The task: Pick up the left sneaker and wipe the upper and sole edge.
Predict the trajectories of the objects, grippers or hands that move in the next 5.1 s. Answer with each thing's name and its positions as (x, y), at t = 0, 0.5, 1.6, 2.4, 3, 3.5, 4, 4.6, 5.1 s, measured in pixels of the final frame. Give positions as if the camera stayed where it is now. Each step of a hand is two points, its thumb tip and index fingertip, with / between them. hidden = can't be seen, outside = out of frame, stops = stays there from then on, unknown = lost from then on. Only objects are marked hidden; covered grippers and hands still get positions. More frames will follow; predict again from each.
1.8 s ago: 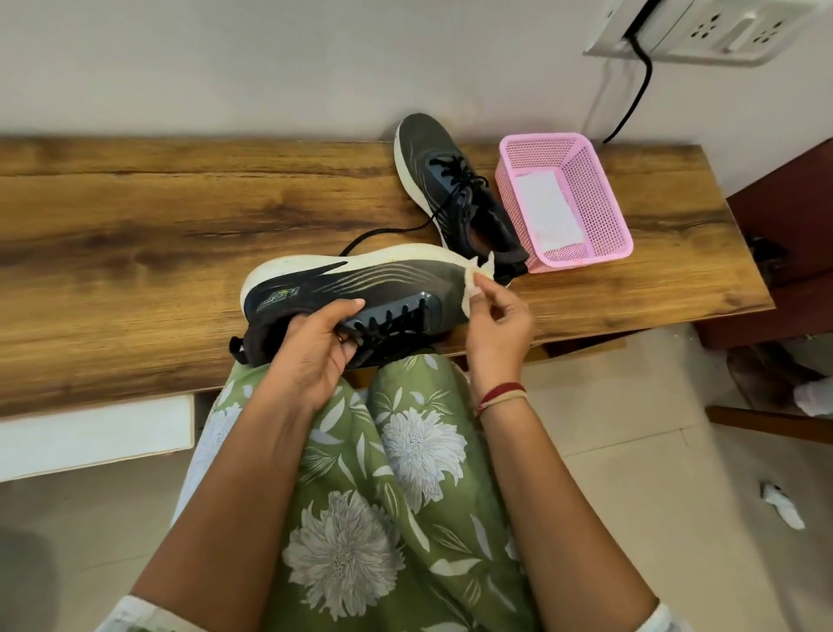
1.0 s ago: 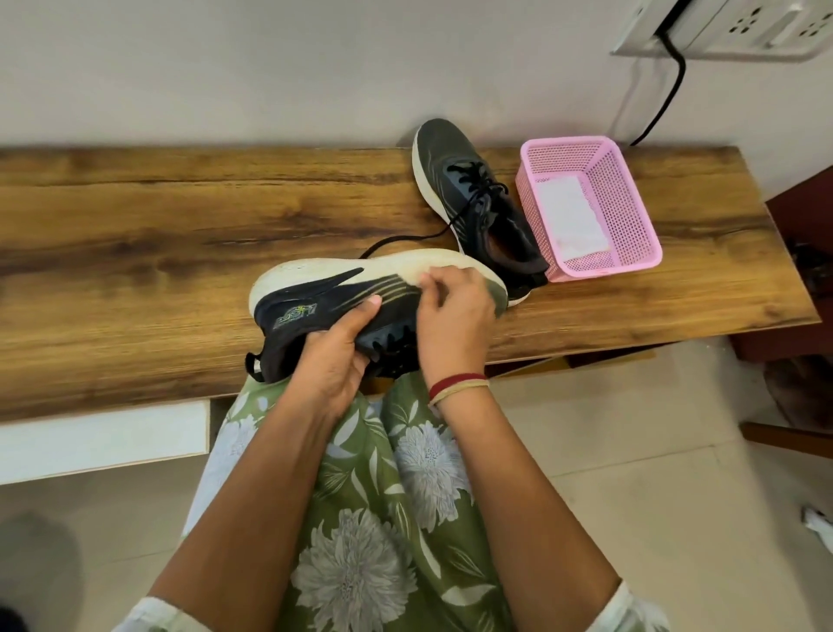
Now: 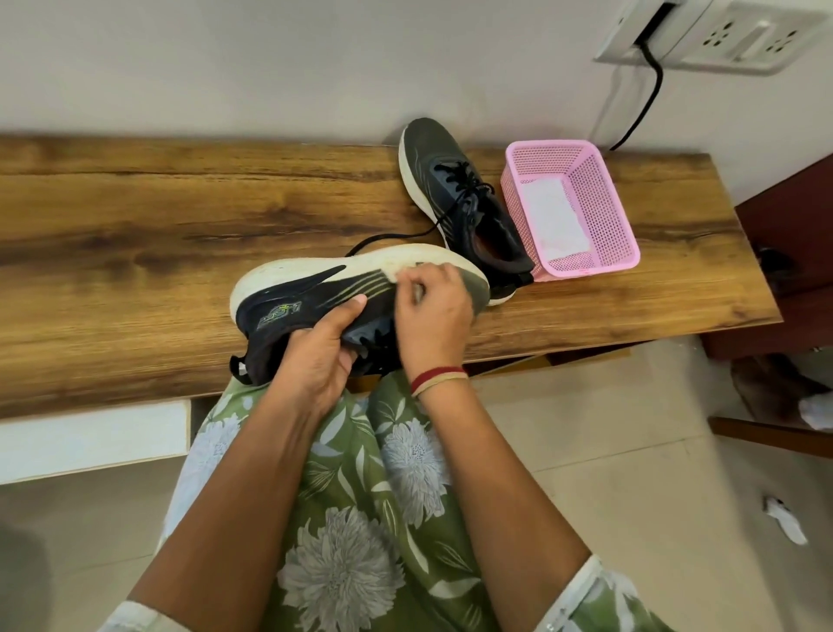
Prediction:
crumpled wet wipe: (394, 272) (430, 272) (466, 281) (437, 257) (406, 260) (421, 247) (390, 262) (458, 248) (439, 247)
left hand: (366, 299)/(367, 294) (368, 301)/(369, 299) (350, 278)/(351, 277) (371, 298)/(365, 298) (366, 301)/(356, 297) (365, 300)/(344, 307) stops
right hand: (405, 273)/(399, 281) (445, 270)/(442, 281) (469, 270)/(470, 271) (437, 261)/(443, 248) (416, 254)/(416, 254) (436, 236)/(437, 240) (399, 260)/(401, 267) (466, 250)/(468, 254) (446, 249)/(447, 254)

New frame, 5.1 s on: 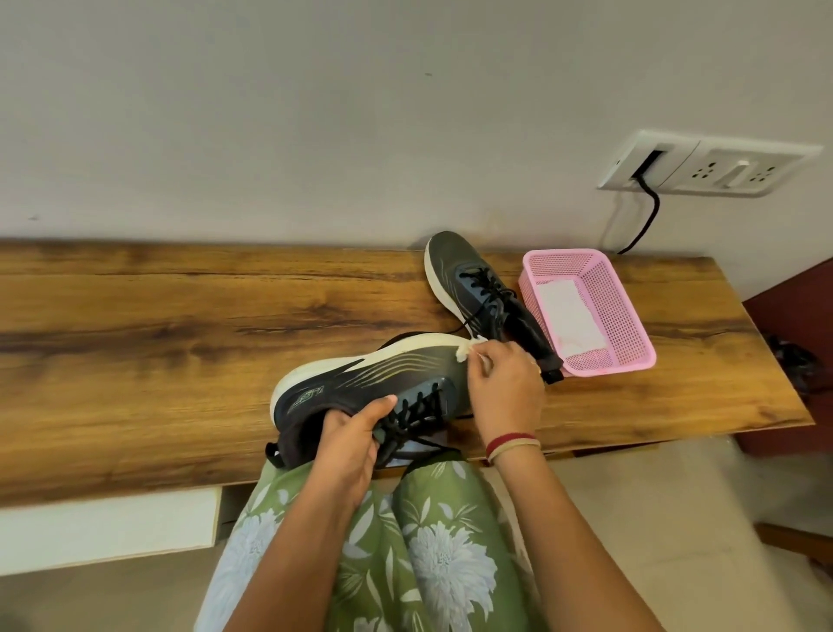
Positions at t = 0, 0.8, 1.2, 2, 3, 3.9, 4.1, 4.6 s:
grey and black sneaker: (377, 394) (377, 393) (379, 395) (380, 394) (381, 398) (384, 415) (388, 417) (406, 414)
crumpled wet wipe: (466, 349) (451, 350) (431, 364) (409, 381) (459, 362) (293, 380) (300, 379) (380, 359)
left hand: (397, 400)/(373, 404) (399, 399)/(382, 394) (399, 401)/(383, 398) (396, 399)/(381, 397) (395, 395)/(392, 393) (375, 380)/(379, 388) (373, 380)/(377, 388) (374, 379)/(373, 392)
right hand: (473, 352)/(473, 355) (459, 353)/(454, 352) (432, 366)/(428, 365) (416, 383)/(409, 381) (472, 364)/(468, 364) (297, 362)/(286, 373) (310, 362)/(295, 368) (391, 366)/(376, 370)

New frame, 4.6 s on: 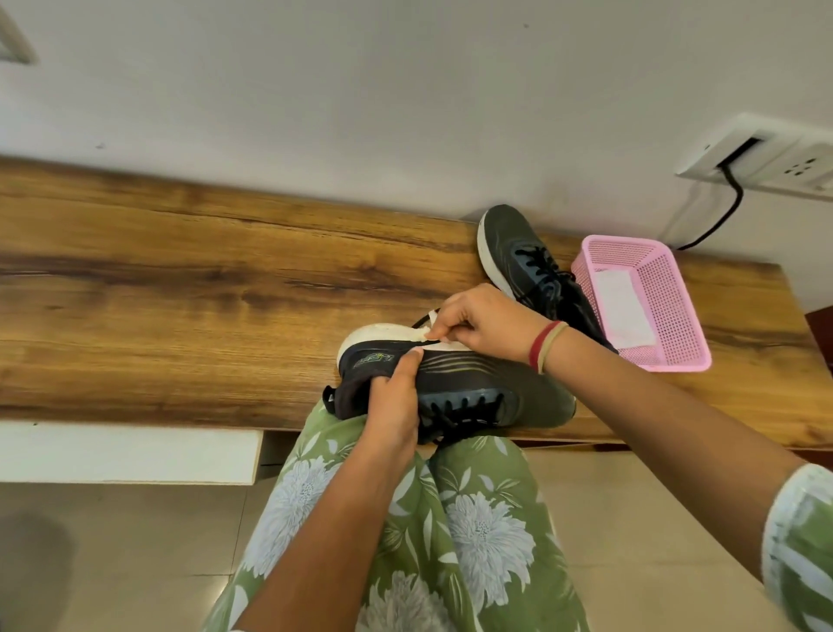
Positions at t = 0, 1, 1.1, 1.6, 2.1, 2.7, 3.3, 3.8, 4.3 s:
crumpled wet wipe: (431, 326) (447, 335) (462, 339) (508, 324) (487, 338) (490, 341) (538, 364) (498, 357) (524, 372)
left hand: (423, 346)/(417, 358) (418, 347)/(414, 356) (419, 345)/(414, 356) (418, 347)/(416, 357) (416, 346)/(415, 355) (416, 347)/(420, 350) (419, 346)/(426, 351) (459, 364)/(447, 363) (449, 363)/(443, 362)
right hand: (441, 334)/(425, 336) (460, 329)/(443, 334) (482, 334)/(462, 342) (528, 321)/(511, 310) (491, 342)/(484, 340) (500, 343)/(489, 340) (550, 372)/(538, 365) (512, 368)/(493, 356) (546, 387)/(524, 378)

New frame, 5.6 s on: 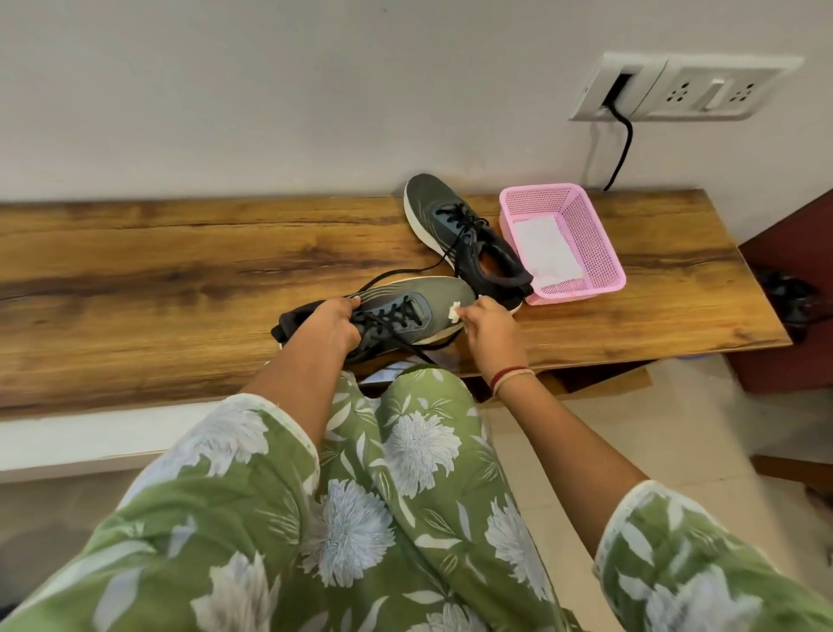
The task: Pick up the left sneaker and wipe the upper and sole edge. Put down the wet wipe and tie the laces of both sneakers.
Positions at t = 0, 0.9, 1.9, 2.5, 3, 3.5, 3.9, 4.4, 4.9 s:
grey and black sneaker: (384, 319) (377, 312) (345, 296) (376, 275) (380, 274) (372, 271) (377, 271) (376, 271) (370, 268)
crumpled wet wipe: (456, 311) (474, 351) (431, 364) (421, 353) (445, 354) (557, 333) (570, 318) (558, 320) (542, 315)
left hand: (367, 300)/(373, 309) (360, 310)/(332, 315) (343, 260)/(327, 281) (376, 271)/(360, 275) (389, 294)/(375, 291) (380, 324)/(366, 317) stops
right hand: (467, 320)/(457, 316) (486, 336)/(489, 323) (441, 359)/(448, 342) (415, 365)/(429, 342) (451, 352)/(432, 349) (551, 345)/(560, 340) (575, 328)/(586, 318) (567, 336)/(567, 311) (529, 295)/(543, 274)

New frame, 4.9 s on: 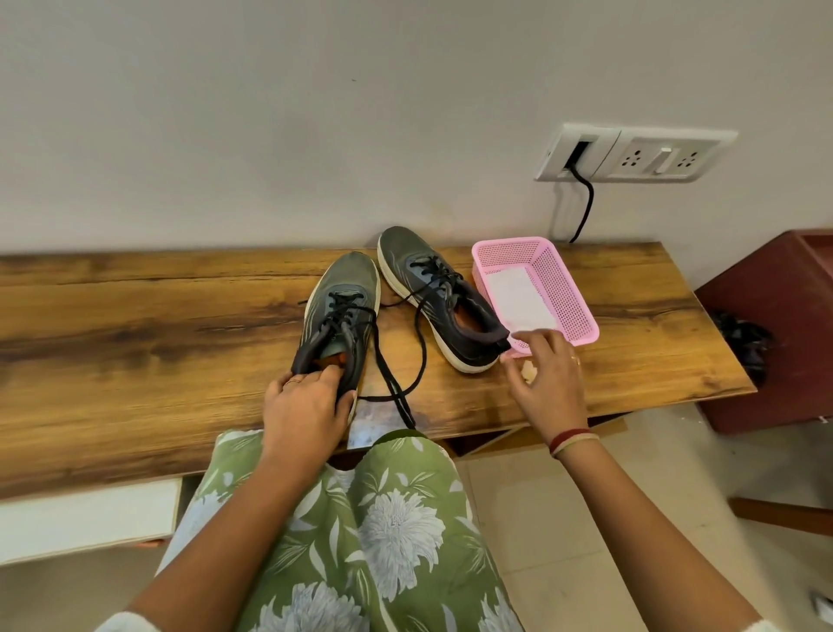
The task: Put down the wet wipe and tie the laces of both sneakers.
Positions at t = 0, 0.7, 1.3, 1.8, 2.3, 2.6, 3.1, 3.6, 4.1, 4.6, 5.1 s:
grey and black sneaker: (338, 332) (261, 327) (214, 330) (205, 339) stops
grey and black sneaker: (440, 297) (404, 324) (365, 343) (369, 342) (366, 357) stops
black shoelace: (432, 281) (432, 281) (432, 281) (364, 321) (356, 330) (363, 310) (394, 251) (405, 233) (398, 238) (397, 238) (413, 238)
left hand: (351, 392)/(337, 386) (294, 370)/(286, 362) (265, 368)/(243, 368) (341, 342)/(347, 325) (343, 325)/(346, 341) (331, 293)/(324, 320) (379, 236)/(384, 257) (332, 258)/(334, 221) (366, 357)/(369, 353) (367, 295)/(393, 275) (355, 288)/(368, 270)
right hand: (505, 354)/(518, 332) (383, 382)/(394, 367) (364, 362)/(380, 353) (362, 349)/(369, 316) (369, 339)/(368, 335) (385, 330)/(381, 333) (401, 253)/(384, 210) (388, 234)/(367, 252) (376, 178)/(350, 206) (394, 160)/(366, 176) (426, 179)/(417, 181)

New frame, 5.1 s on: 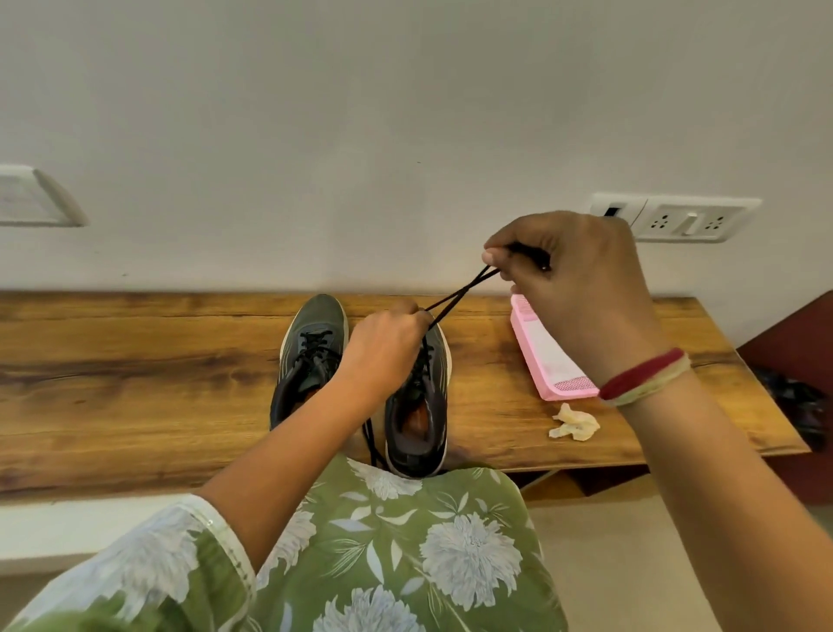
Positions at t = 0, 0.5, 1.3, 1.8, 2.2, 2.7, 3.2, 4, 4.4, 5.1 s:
black shoelace: (466, 287) (457, 268) (452, 238) (424, 258) (421, 262) (443, 253) (417, 321) (423, 381) (421, 376) (422, 374)
left hand: (415, 327)/(426, 313) (433, 292)/(436, 284) (448, 233)/(456, 210) (428, 240)/(421, 245) (432, 247)/(430, 264) (436, 250)/(439, 247) (277, 294)/(277, 297) (300, 353)/(296, 337) (412, 383)/(411, 361) (403, 371)/(400, 377)
right hand: (489, 244)/(481, 245) (495, 254)/(493, 231) (475, 220)/(463, 195) (458, 233)/(462, 210) (427, 276)/(435, 250) (472, 248)/(464, 242) (549, 292)/(545, 297) (551, 366)/(560, 353) (431, 386)/(430, 370) (447, 371)/(445, 373)

